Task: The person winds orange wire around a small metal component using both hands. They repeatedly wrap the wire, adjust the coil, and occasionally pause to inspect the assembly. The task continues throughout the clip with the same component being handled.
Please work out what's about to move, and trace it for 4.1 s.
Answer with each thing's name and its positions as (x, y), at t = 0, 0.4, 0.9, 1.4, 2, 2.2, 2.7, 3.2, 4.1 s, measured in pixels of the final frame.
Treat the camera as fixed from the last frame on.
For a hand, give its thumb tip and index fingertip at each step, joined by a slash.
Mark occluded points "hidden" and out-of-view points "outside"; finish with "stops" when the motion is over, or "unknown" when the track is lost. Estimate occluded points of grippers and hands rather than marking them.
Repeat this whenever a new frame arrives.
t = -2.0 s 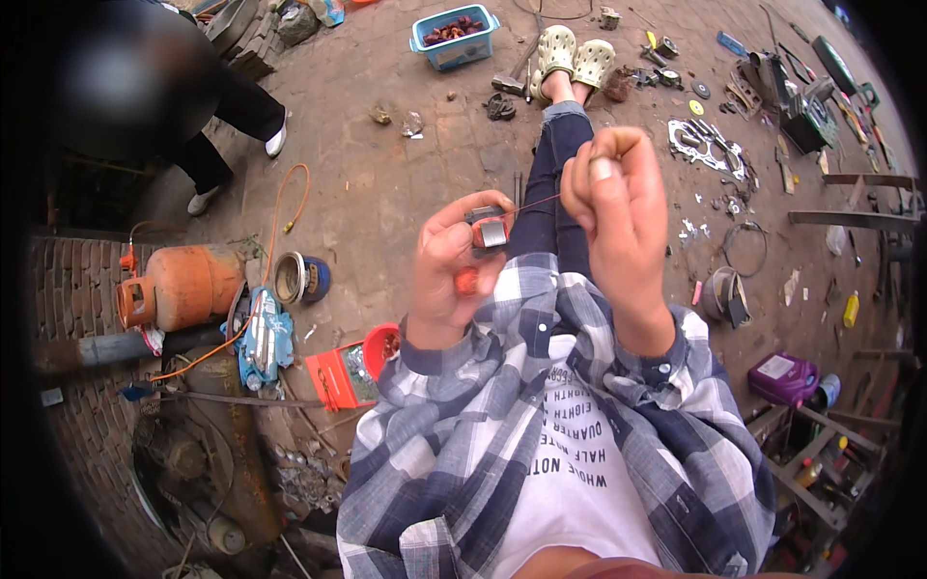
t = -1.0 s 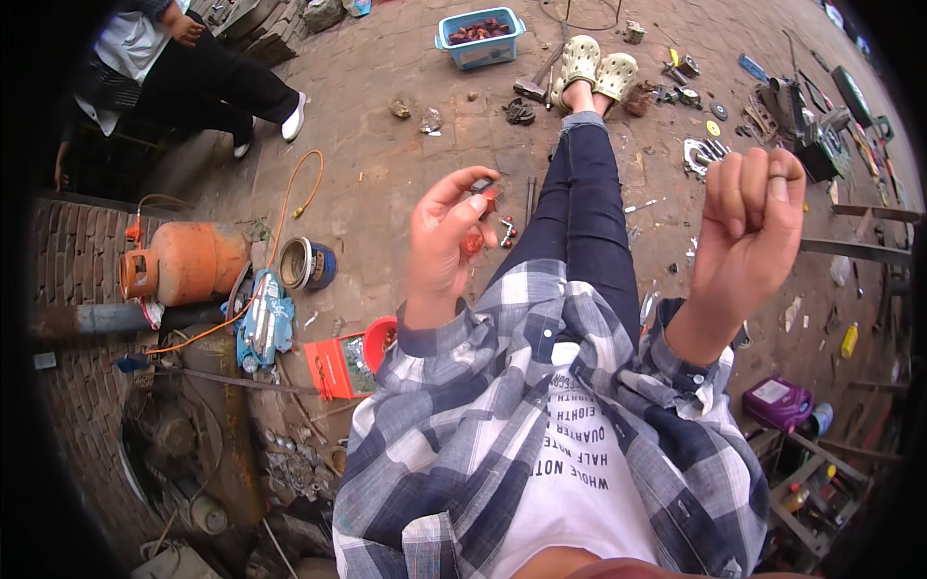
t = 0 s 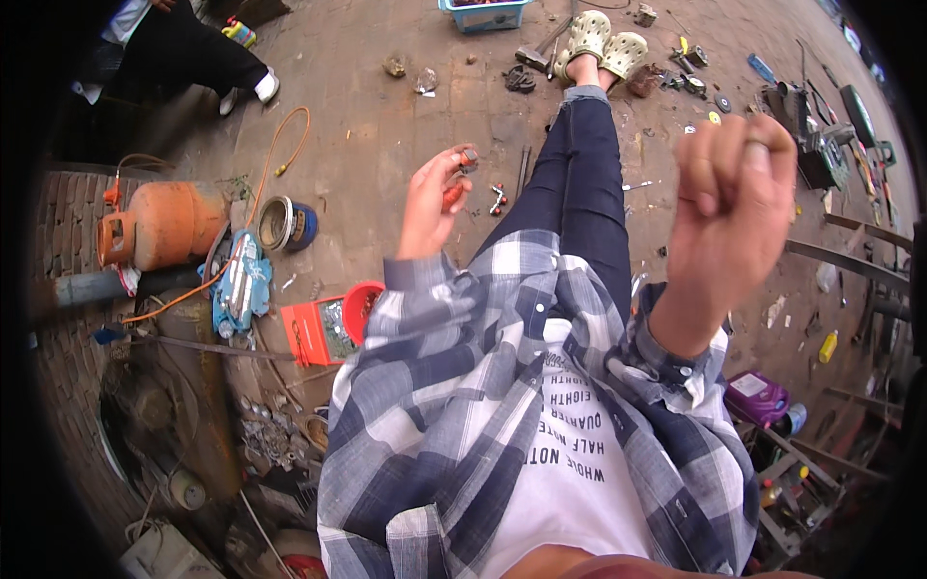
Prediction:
orange copper wire bundle: (452, 195) (456, 227) (428, 229) (395, 217) (363, 211) (397, 193) (501, 148) (524, 153) (504, 203)
small metal core with copper winding: (468, 159) (453, 208) (427, 201) (427, 201) (427, 201) hidden hidden hidden hidden
left hand: (452, 159)/(467, 150) (450, 202)/(460, 202) (404, 213)/(429, 201) (380, 210)/(397, 182) (318, 210)/(350, 173) (333, 198)/(382, 144) (462, 188)/(464, 164) (470, 186)/(475, 178) (463, 181)/(477, 166)
right hand: (759, 148)/(749, 129) (454, 125)/(455, 128) (450, 135)/(451, 140) (461, 127)/(456, 134) (478, 153)/(478, 154) (414, 204)/(429, 194) (515, 143)/(490, 151) (525, 157)/(518, 144) (520, 198)/(490, 207)

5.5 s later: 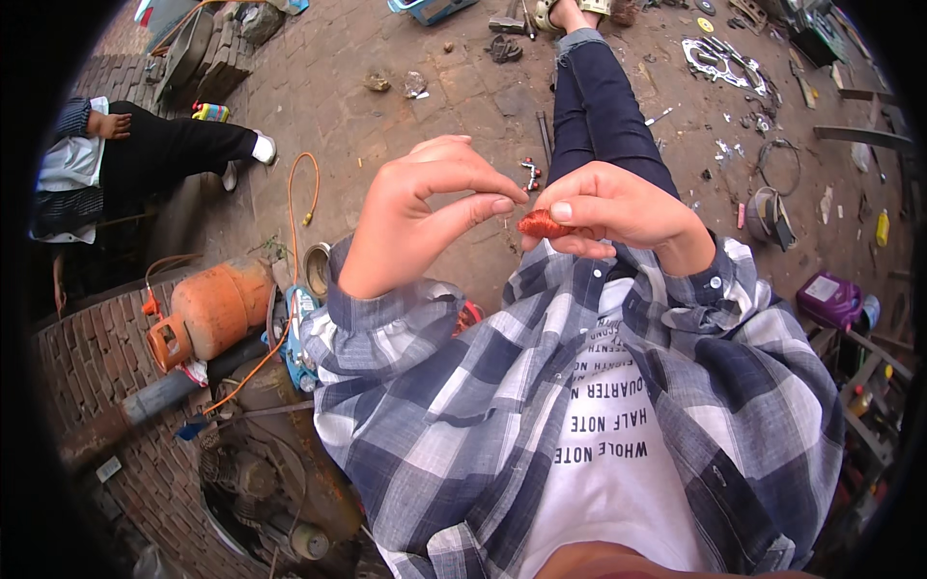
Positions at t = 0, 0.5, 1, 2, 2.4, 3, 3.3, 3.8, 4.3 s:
orange copper wire bundle: (546, 224) (534, 209) (537, 191) (555, 154) (535, 184) (558, 153) (566, 124) (555, 179) (563, 158)
left hand: (502, 209)/(512, 196) (525, 182)/(519, 185) (523, 158)/(524, 168) (522, 166)/(521, 160) (515, 129)/(515, 137) (519, 140)/(523, 146) (533, 171)/(532, 162) (523, 167)/(517, 167) (534, 147)/(537, 151)
right hand: (552, 210)/(531, 249) (548, 210)/(523, 221) (554, 196)/(522, 185) (553, 171)/(540, 133) (540, 204)/(533, 130) (561, 173)/(539, 125) (564, 137)/(555, 102) (561, 198)/(542, 164) (569, 178)/(549, 137)

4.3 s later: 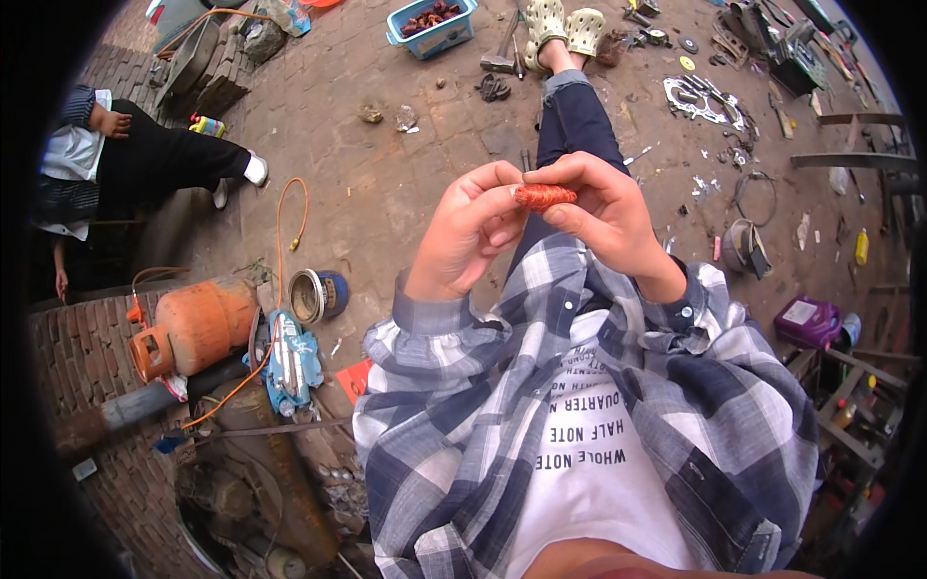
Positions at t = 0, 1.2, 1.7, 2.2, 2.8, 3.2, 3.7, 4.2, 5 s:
orange copper wire bundle: (545, 195) (541, 208) (535, 192) (570, 172) (580, 165) (573, 168) (567, 178) (544, 205) (448, 196)
small metal core with copper winding: hidden hidden hidden (473, 227) (470, 230) (468, 232) (466, 234) (467, 240) (470, 255)
left hand: (519, 185)/(521, 189) (540, 224)/(536, 189) (533, 204)/(529, 177) (435, 217)/(431, 211) (513, 239)/(501, 238) (491, 233)/(494, 232) (447, 229)/(451, 225) unknown
right hand: (549, 213)/(533, 176) (558, 210)/(532, 209) (556, 178)/(531, 194) (587, 170)/(559, 164) (587, 166)/(574, 161) (578, 171)/(565, 166) (572, 182)/(559, 174) (548, 210)/(535, 203) (449, 205)/(435, 189)

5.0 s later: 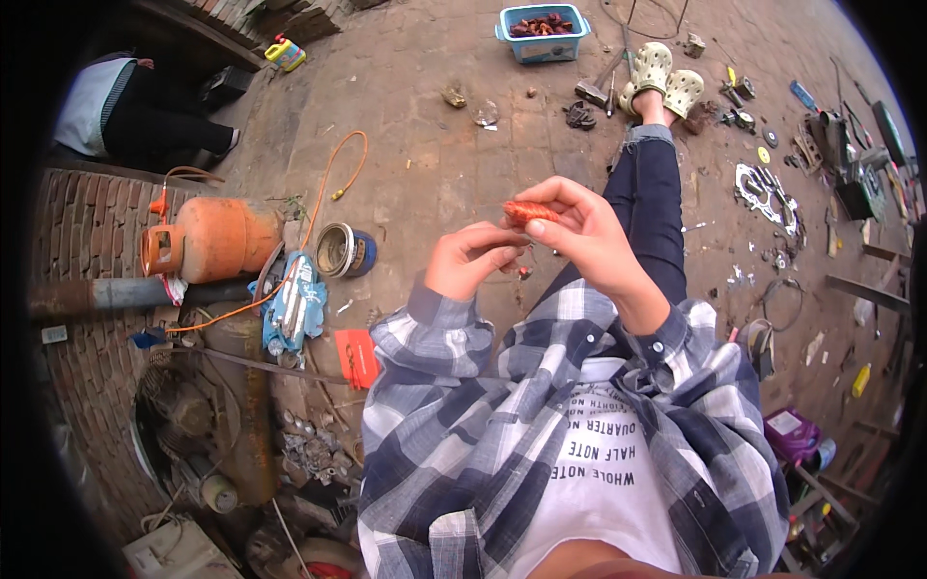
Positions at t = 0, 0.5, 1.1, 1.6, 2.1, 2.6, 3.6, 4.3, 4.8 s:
orange copper wire bundle: (532, 214) (549, 249) (599, 236) (608, 238) (618, 249) (600, 243) (611, 237) (685, 235) (676, 228)
left hand: (508, 251)/(521, 237) (486, 213)/(507, 203) (560, 256)/(567, 254) (580, 265)/(584, 255) (565, 258)/(568, 254) (577, 262)/(578, 254) (556, 225)/(573, 218) (527, 251)/(528, 251) (505, 231)/(505, 241)
right hand: (531, 224)/(521, 202) (546, 265)/(541, 237) (596, 250)/(590, 218) (597, 255)/(602, 221) (610, 256)/(628, 223) (610, 256)/(613, 230) (624, 239)/(602, 229) (696, 238)/(680, 224) (684, 227)/(671, 220)

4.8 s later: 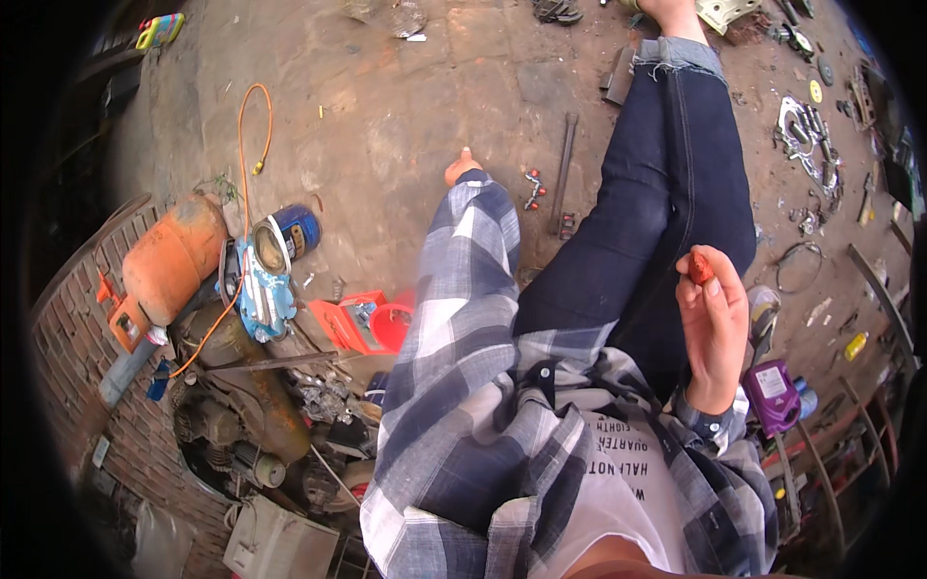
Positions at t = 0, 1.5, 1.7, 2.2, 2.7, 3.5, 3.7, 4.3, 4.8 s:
orange copper wire bundle: (700, 269) (633, 453) (611, 515) (645, 520) (679, 493) (700, 460) (692, 464) (706, 443) (708, 444)
left hand: (465, 147)/(468, 159) (513, 519)/(510, 532) (543, 526)/(550, 532) (591, 530)/(593, 521) (633, 516)/(627, 509) (663, 489)/(667, 477) (670, 480)/(684, 467) (662, 466)/(676, 442) (658, 463)/(659, 453)
right hand: (712, 279)/(695, 245) (640, 472)/(627, 429) (618, 527)/(610, 499) (630, 507)/(677, 534) (669, 472)/(699, 515) (710, 474)/(702, 441) (709, 477)/(696, 446) (723, 457)/(706, 427) (716, 456)/(711, 426)

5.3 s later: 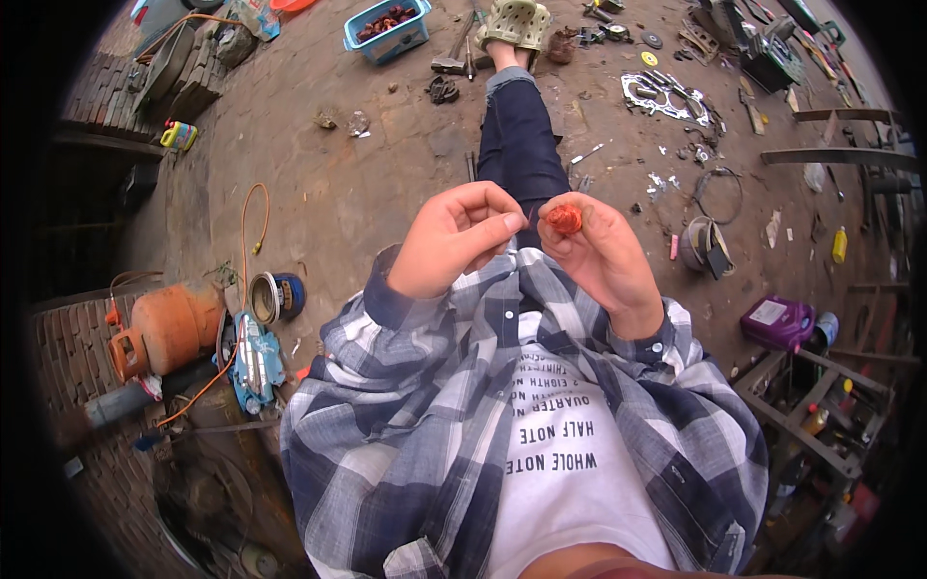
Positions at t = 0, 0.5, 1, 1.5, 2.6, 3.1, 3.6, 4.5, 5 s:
orange copper wire bundle: (563, 219) (561, 217) (578, 203) (590, 192) (627, 192) (654, 186) (654, 175) (622, 190) (620, 196)
left hand: (514, 217)/(517, 223) (521, 202)/(527, 195) (542, 218)/(542, 192) (547, 232)/(544, 224) (555, 228)/(562, 196) (588, 193)/(605, 186) (538, 240)/(547, 239) (581, 198)/(580, 186) (590, 179)/(586, 168)
right hand: (595, 210)/(546, 209) (592, 209)/(557, 206) (586, 214)/(589, 192) (600, 202)/(603, 183) (615, 207)/(645, 190) (643, 200)/(673, 183) (652, 188)/(666, 170) (608, 199)/(656, 164) (600, 202)/(646, 187)

